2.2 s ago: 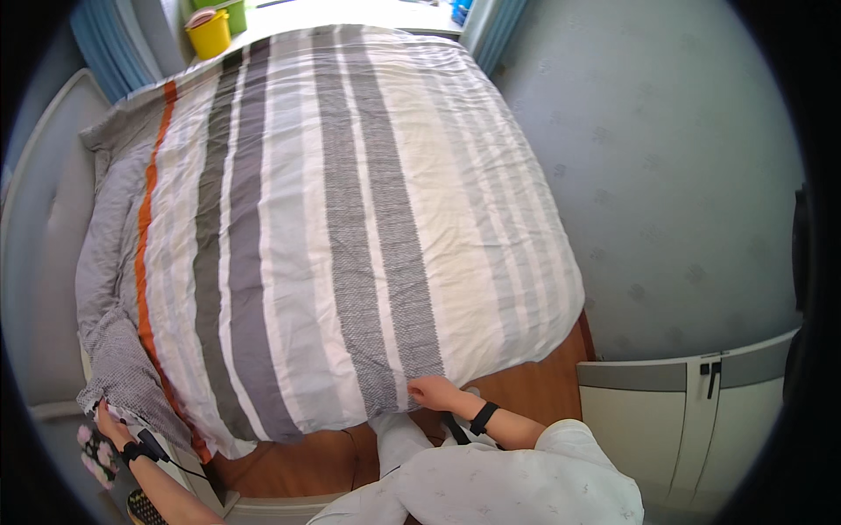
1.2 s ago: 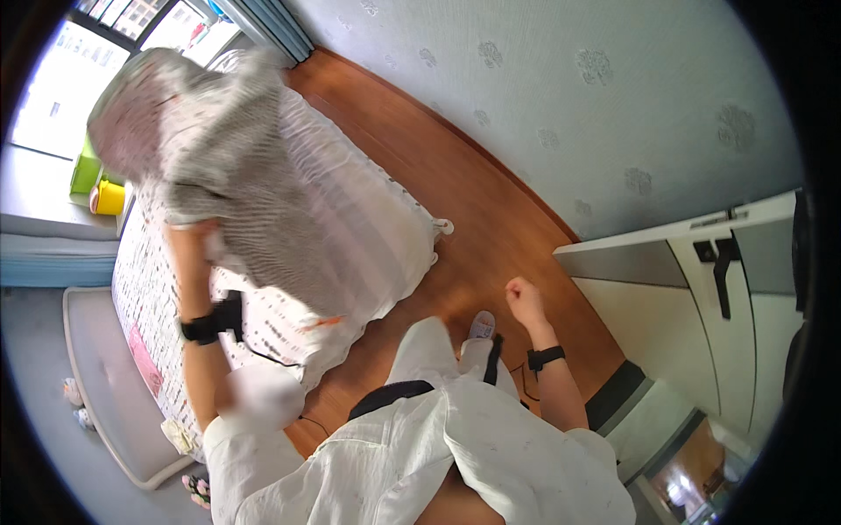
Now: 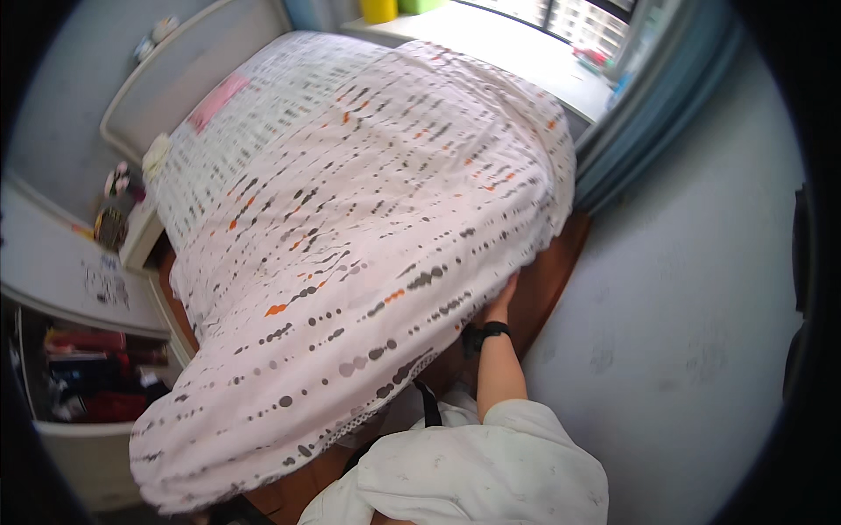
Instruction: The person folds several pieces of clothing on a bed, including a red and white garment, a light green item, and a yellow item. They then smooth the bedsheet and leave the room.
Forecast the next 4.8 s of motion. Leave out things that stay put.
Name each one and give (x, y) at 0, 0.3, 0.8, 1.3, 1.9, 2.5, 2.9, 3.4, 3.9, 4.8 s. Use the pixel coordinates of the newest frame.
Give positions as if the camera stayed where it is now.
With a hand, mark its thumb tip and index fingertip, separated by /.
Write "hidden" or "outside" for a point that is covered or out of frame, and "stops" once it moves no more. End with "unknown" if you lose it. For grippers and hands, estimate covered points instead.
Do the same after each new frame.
striped grey, white and orange duvet: (374, 249) (365, 240) (388, 213) (371, 209) (314, 7) (682, 137) (414, 191) (331, 181) (327, 235) (381, 229)
left hand: (186, 419)/(191, 411) (316, 424)/(322, 406) outside/(236, 507) (305, 466)/(302, 459) unknown
right hand: (519, 274)/(499, 263) (550, 231)/(534, 223) (538, 178)/(527, 180) (599, 176)/(592, 174) outside outside outside (491, 22)/(499, 29) (418, 119)/(413, 108) (440, 186)/(433, 175)

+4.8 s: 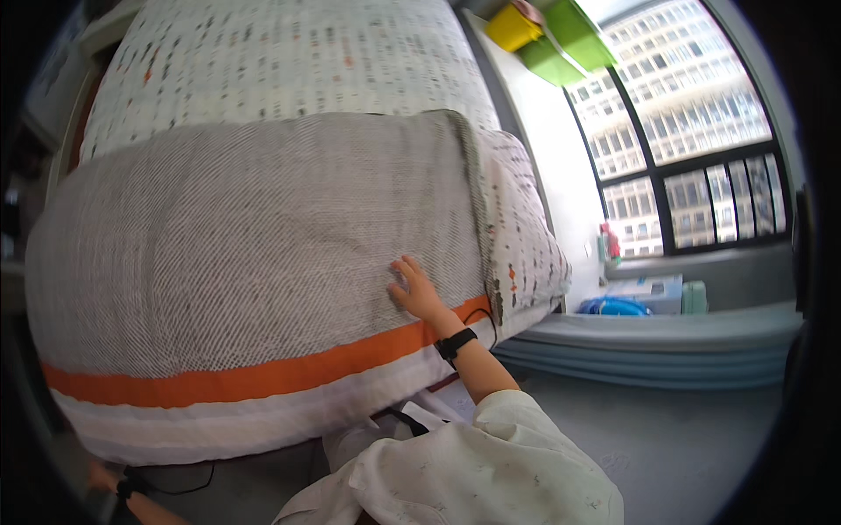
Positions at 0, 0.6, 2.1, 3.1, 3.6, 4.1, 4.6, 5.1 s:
striped grey, white and orange duvet: (302, 269) (452, 257) (506, 232) (393, 233) (247, 212) stops
left hand: (84, 446)/(91, 455) (447, 382)/(437, 374) (568, 164)/(557, 152) (472, 331)/(466, 316) (284, 459)/(274, 465) (186, 475)/(185, 475) (105, 445)/(107, 444) (49, 408)/(51, 407)
right hand: (399, 288)/(401, 268) (546, 308)/(548, 302) (541, 287)/(536, 290) (524, 293)/(525, 278) (454, 320)/(449, 308) (328, 373)/(323, 364) (182, 430)/(178, 419) (119, 408)/(120, 399)

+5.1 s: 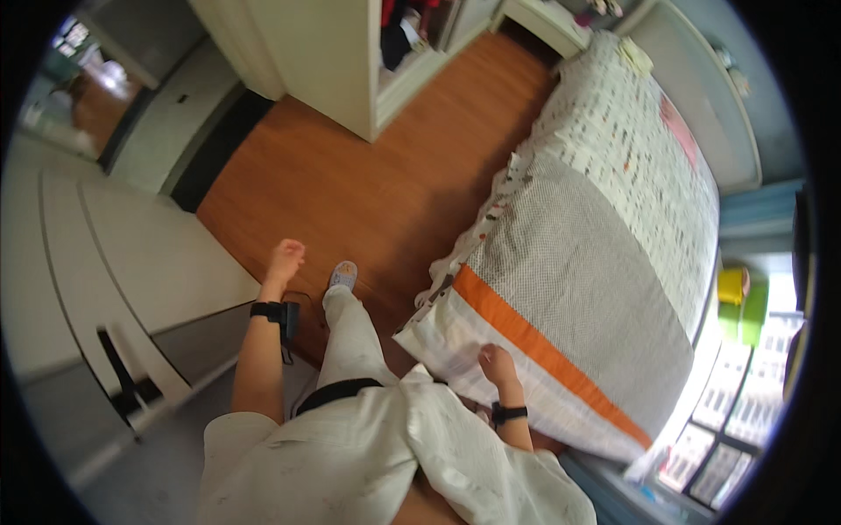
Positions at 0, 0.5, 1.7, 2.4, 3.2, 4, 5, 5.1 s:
striped grey, white and orange duvet: (565, 308) (565, 308) (568, 303) (553, 296) (594, 338) stops
left hand: (303, 244)/(303, 244) (385, 161)/(384, 164) (525, 139)/(521, 151) (505, 154)/(504, 171) (517, 81)/(509, 85) (610, 134)/(616, 134) (635, 120)/(643, 126) (644, 110)/(649, 109)
right hand: (477, 357)/(479, 350) (434, 333)/(434, 333) (400, 352)/(404, 347) (380, 323)/(384, 318) (522, 135)/(521, 136) (599, 172)/(603, 185) (618, 125)/(623, 129) (617, 146)/(619, 149)

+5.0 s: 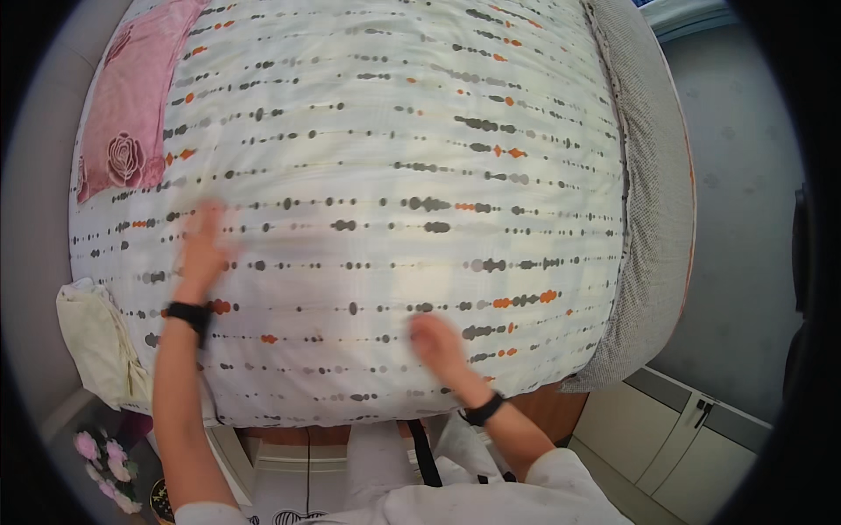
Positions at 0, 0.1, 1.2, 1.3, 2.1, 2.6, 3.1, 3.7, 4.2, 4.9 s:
left hand: (240, 249)/(223, 214) (164, 228)/(142, 213) (238, 168)/(229, 139) (260, 220)/(253, 183) (220, 369)/(194, 350) (165, 420)/(153, 420) (529, 352)/(536, 328) (589, 375)/(590, 359) (665, 293)/(666, 274) (658, 322)/(648, 323)
right hand: (413, 335)/(409, 322) (482, 317)/(483, 308) (332, 265)/(331, 240) (360, 271)/(364, 242) (465, 307)/(468, 292) (393, 381)/(395, 356) (532, 424)/(531, 418) (627, 396)/(625, 395) (681, 331)/(679, 329) (694, 228)/(692, 227)

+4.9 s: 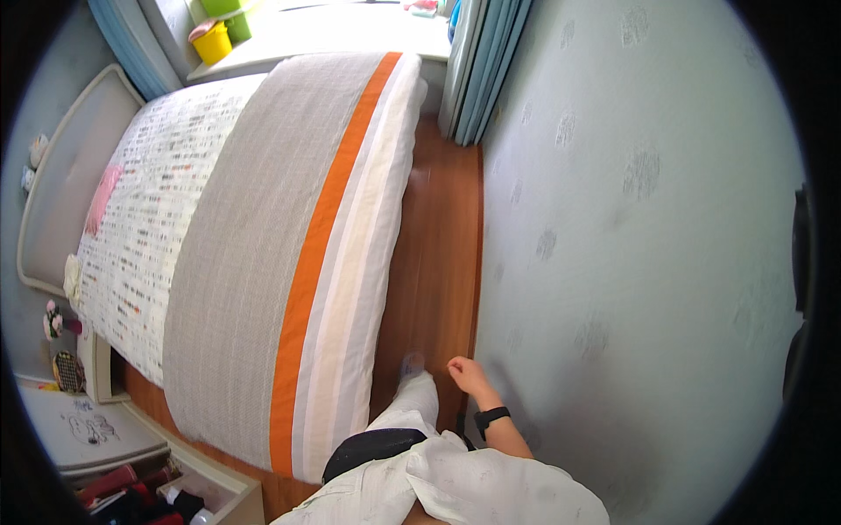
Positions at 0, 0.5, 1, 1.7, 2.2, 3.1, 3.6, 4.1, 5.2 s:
left hand: (308, 467)/(302, 459) (375, 344)/(369, 346) (386, 211)/(383, 220) (464, 160)/(468, 172) (438, 116)/(429, 124) (439, 61)/(435, 72) (395, 41)/(396, 51) (349, 71)/(347, 84) (213, 105)/(203, 115)
right hand: (449, 370)/(448, 367) (480, 185)/(478, 187) (452, 83)/(451, 85) (415, 59)/(415, 61) (385, 28)/(383, 30) (319, 36)/(310, 35) (280, 63)/(277, 65) (262, 67)/(261, 70) (219, 84)/(217, 87)

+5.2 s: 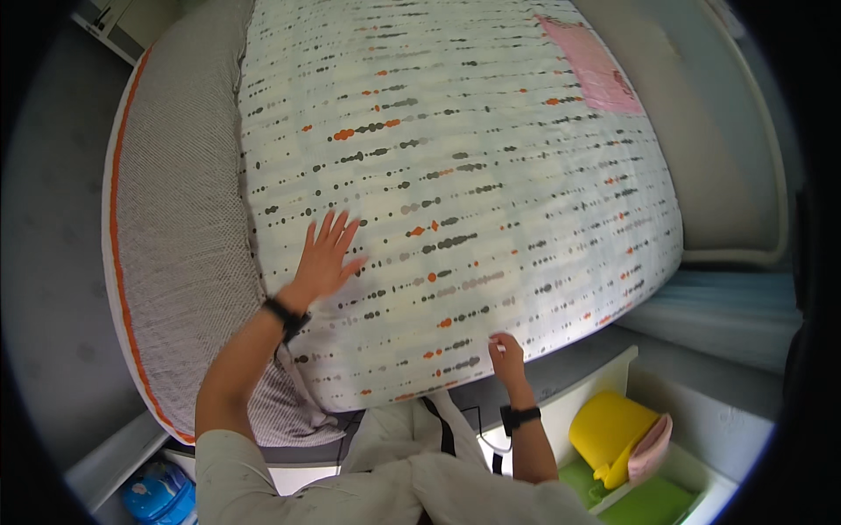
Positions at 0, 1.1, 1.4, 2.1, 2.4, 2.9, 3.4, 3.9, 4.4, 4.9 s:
striped grey, white and orange duvet: (177, 230) (177, 230) (177, 230) (177, 230) (177, 230) (177, 230) (177, 230) (177, 230) (177, 230) (231, 284)
left hand: (363, 260)/(356, 220) (522, 323)/(530, 309) (524, 168)/(525, 142) (602, 183)/(604, 167) (627, 297)/(635, 279) (642, 301)/(650, 288) (486, 185)/(465, 161) (351, 224)/(324, 203) (382, 421)/(351, 406) (329, 423)/(332, 425)
right hand: (491, 344)/(492, 337) (595, 271)/(607, 261) (608, 251)/(618, 232) (644, 224)/(649, 214) (677, 235)/(680, 235) (665, 261)/(669, 260) (601, 209)/(602, 187) (483, 164)/(475, 142) (393, 379)/(369, 371) (398, 375)/(398, 372)

